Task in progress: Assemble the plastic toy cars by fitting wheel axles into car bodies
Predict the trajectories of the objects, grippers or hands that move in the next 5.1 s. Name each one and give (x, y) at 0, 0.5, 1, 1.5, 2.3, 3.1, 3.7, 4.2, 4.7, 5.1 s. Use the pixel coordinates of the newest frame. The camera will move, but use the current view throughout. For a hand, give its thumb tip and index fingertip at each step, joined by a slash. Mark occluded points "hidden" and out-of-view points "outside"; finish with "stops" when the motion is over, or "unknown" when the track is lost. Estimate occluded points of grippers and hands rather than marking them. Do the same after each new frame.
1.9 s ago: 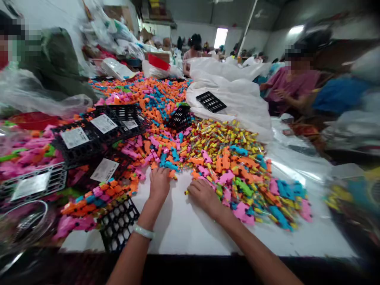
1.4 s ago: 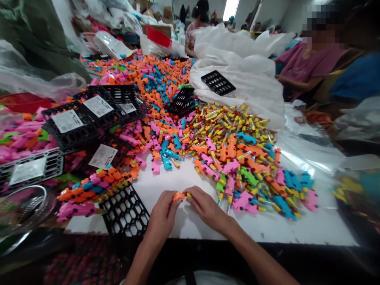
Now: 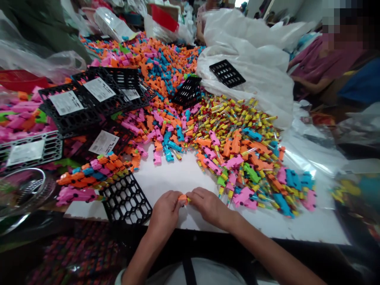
black honeycomb tray: (126, 201) (126, 201) (126, 201) (126, 201) (126, 201) (126, 201) (126, 201) (126, 200) (185, 209) (187, 206)
orange toy car body: (182, 199) (190, 210) hidden hidden hidden hidden hidden hidden hidden hidden
blue toy car body: (168, 154) (168, 154) (168, 154) (171, 177) (189, 189) (188, 193) (187, 205) (189, 177) (194, 178) (179, 178)
yellow and clear axle stick: hidden hidden hidden hidden (197, 188) (195, 193) (200, 187) (204, 182) (182, 186) hidden
left hand: (183, 198)/(185, 199) (189, 206)/(190, 214) (176, 168)/(177, 160) (176, 180)/(168, 175) (187, 190)/(187, 182) (186, 196)/(187, 192) (185, 199)/(188, 203) (113, 196)/(104, 196) (170, 193)/(171, 189) (172, 191)/(171, 187)
right hand: (193, 201)/(185, 199) (189, 217)/(193, 214) (202, 172)/(199, 167) (206, 170)/(200, 169) (192, 191)/(192, 182) (195, 197)/(190, 191) (191, 209)/(192, 211) (201, 185)/(202, 187) (179, 189)/(178, 187) (175, 190)/(173, 189)

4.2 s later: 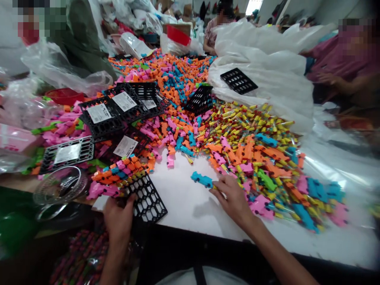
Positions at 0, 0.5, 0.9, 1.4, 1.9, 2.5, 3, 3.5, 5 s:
black honeycomb tray: (144, 199) (197, 211) (198, 209) (200, 203) (199, 208) (200, 204) stops
blue toy car body: (202, 180) (206, 181) (191, 181) (187, 181) (188, 182) (185, 181) (186, 182) (185, 180) hidden
yellow and clear axle stick: (216, 187) (194, 190) hidden hidden hidden hidden hidden hidden hidden
orange toy car: hidden hidden hidden (240, 164) (200, 174) hidden hidden hidden hidden
pink toy car: hidden hidden hidden hidden (220, 178) (220, 178) (207, 175) (196, 173) (192, 173)
left hand: (133, 195)/(125, 194) (183, 195)/(184, 192) (185, 193)/(184, 190) (185, 193)/(184, 189) (185, 193)/(186, 188) (185, 193)/(185, 189) (185, 193)/(186, 187) (184, 192)/(185, 188) (181, 193)/(180, 191)
right hand: (214, 189)/(214, 191) (191, 192)/(190, 190) (188, 193)/(186, 192) (237, 167)/(241, 166) (197, 187)/(195, 188) (238, 184)/(235, 182) (200, 185)/(200, 186) (198, 187)/(196, 189) (228, 160)/(229, 159)

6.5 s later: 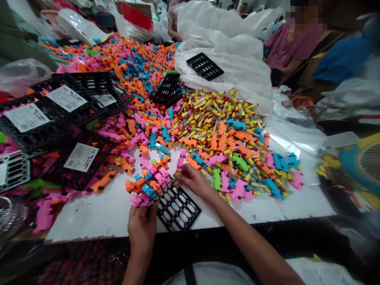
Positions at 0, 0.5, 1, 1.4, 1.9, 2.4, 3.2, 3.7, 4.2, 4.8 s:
pink toy car: (181, 161) (170, 171) (168, 162) hidden hidden hidden hidden hidden hidden hidden
blue toy car: (197, 160) (197, 160) (193, 160) (169, 187) (154, 202) stops
orange toy car: (192, 163) (192, 163) (192, 163) (192, 163) (192, 163) (177, 173) (158, 195) (158, 194) (159, 197) hidden
pink toy car: (216, 159) (216, 159) (216, 159) (216, 159) (216, 159) (216, 159) (198, 176) (171, 176) (164, 189) (165, 187)
green toy car: (217, 179) (217, 179) (217, 179) (217, 179) (217, 179) (217, 179) (217, 179) (217, 179) (217, 179) (189, 171)
left hand: (155, 201)/(152, 197) (155, 200)/(152, 198) (157, 193)/(156, 189) (156, 193)/(157, 191) (154, 196)/(156, 191) (162, 209)/(157, 202) (162, 204)/(162, 208) (162, 204)/(162, 206) (162, 203)/(161, 202) (162, 203)/(161, 202)
right hand: (177, 177)/(180, 176) (176, 184)/(171, 184) (205, 166)/(204, 166) (167, 200)/(167, 199) (165, 201)/(163, 200) (182, 185)/(182, 180) (211, 176)/(206, 171) (175, 187)/(173, 185) (183, 188)/(179, 185) (187, 186)/(191, 181)

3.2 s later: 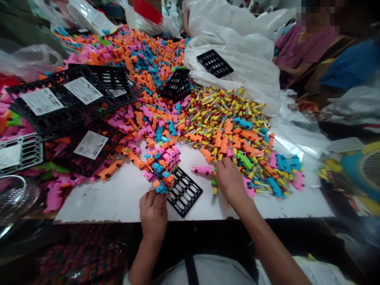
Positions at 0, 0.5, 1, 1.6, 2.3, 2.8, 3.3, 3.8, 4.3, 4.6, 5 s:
pink toy car: (203, 169) (181, 164) (173, 177) (173, 176) hidden hidden hidden hidden hidden hidden hidden
green toy car: (214, 181) (214, 181) (214, 181) (194, 164) (178, 172) (179, 172) (177, 173) (177, 173) hidden hidden hidden
orange toy car: hidden (204, 155) (204, 155) (204, 155) (204, 155) (192, 152) (193, 164) (167, 181) hidden hidden hidden
orange toy car: hidden hidden hidden hidden hidden hidden hidden (215, 156) (203, 154) (198, 160) (189, 162)
left hand: (165, 195)/(165, 199) (166, 195)/(165, 197) (165, 194)/(165, 194) (166, 195)/(164, 194) (165, 195)/(164, 193) (164, 197)/(164, 195) (164, 196)/(163, 195) (158, 198)/(155, 191) (186, 163)/(181, 144) stops
right hand: (214, 172)/(209, 167) (180, 179)/(177, 178) (187, 181)/(183, 177) (191, 180)/(194, 175) (178, 179)/(180, 177) (189, 164)/(191, 168) (187, 178)/(185, 175) (194, 169)/(197, 168) (197, 170)/(200, 170) (188, 173)/(187, 168) (186, 175)/(185, 175)

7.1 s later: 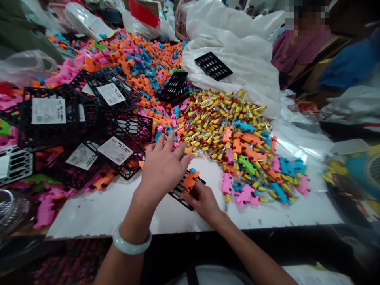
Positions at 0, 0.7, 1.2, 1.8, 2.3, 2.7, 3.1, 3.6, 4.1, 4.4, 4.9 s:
black honeycomb tray: (183, 190) (192, 186) (186, 187) (186, 188) (185, 192) (186, 191) (188, 186) (185, 197) (184, 195) (186, 192) (183, 195)
green toy car: hidden (182, 161) (177, 160) (176, 159) (176, 160) (176, 160) (174, 159) (175, 162) (175, 162) (175, 162) (174, 165)
orange toy car: (191, 180) (182, 189) (178, 189) (177, 190) (175, 192) (174, 191) (172, 189) (169, 194) (169, 193) (169, 194) (167, 195)
pink toy car: (227, 183) (228, 182) (215, 177) (207, 176) (190, 174) (181, 184) (180, 182) (178, 187) stops
pink toy car: hidden hidden (250, 194) (250, 194) (250, 194) (250, 194) (250, 194) (199, 173) (184, 183) (182, 182) (180, 184)
blue toy car: hidden hidden hidden hidden hidden hidden hidden (249, 187) (249, 187) (245, 186) (218, 175)
left hand: (191, 157)/(186, 143) (172, 153)/(172, 135) (186, 195)/(182, 190) (185, 194)/(180, 193) (179, 198)/(178, 195) (178, 197)/(178, 192) (181, 196)/(178, 191) (178, 200)/(177, 194) (177, 200)/(175, 195) (177, 199)/(175, 195) (176, 203)/(173, 197)
right hand: (181, 195)/(184, 190) (220, 199)/(227, 200) (219, 196)/(219, 196) (199, 191)/(203, 192) (184, 193)/(183, 191) (181, 194)/(180, 195) (265, 185)/(252, 180) (191, 189)/(189, 186) (197, 189)/(193, 186) (267, 192)/(263, 190) (200, 194)/(198, 191)

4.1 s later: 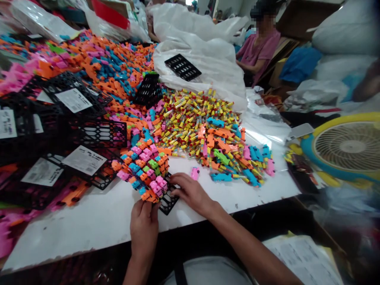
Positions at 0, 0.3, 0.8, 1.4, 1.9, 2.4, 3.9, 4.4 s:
blue toy car: (221, 177) (221, 177) (189, 170) (166, 181) (168, 181) hidden hidden hidden
orange toy car: hidden hidden hidden (205, 153) (207, 148) (179, 168) hidden hidden
pink toy car: (195, 174) (195, 174) (195, 174) (195, 174) (195, 174) hidden (191, 179) (183, 167)
left hand: (158, 201)/(156, 197) (158, 200)/(156, 197) (156, 205)/(154, 199) (155, 204)/(155, 198) (168, 168)/(158, 143) (175, 166)/(170, 147) (177, 174)/(170, 153) (178, 172)/(174, 151)
right hand: (175, 187)/(172, 185) (240, 180)/(237, 178) (176, 191)/(176, 189) (169, 191)/(168, 187) (209, 149)/(213, 151) (172, 184)/(172, 181) (205, 177)/(205, 177) (172, 185)/(173, 182)

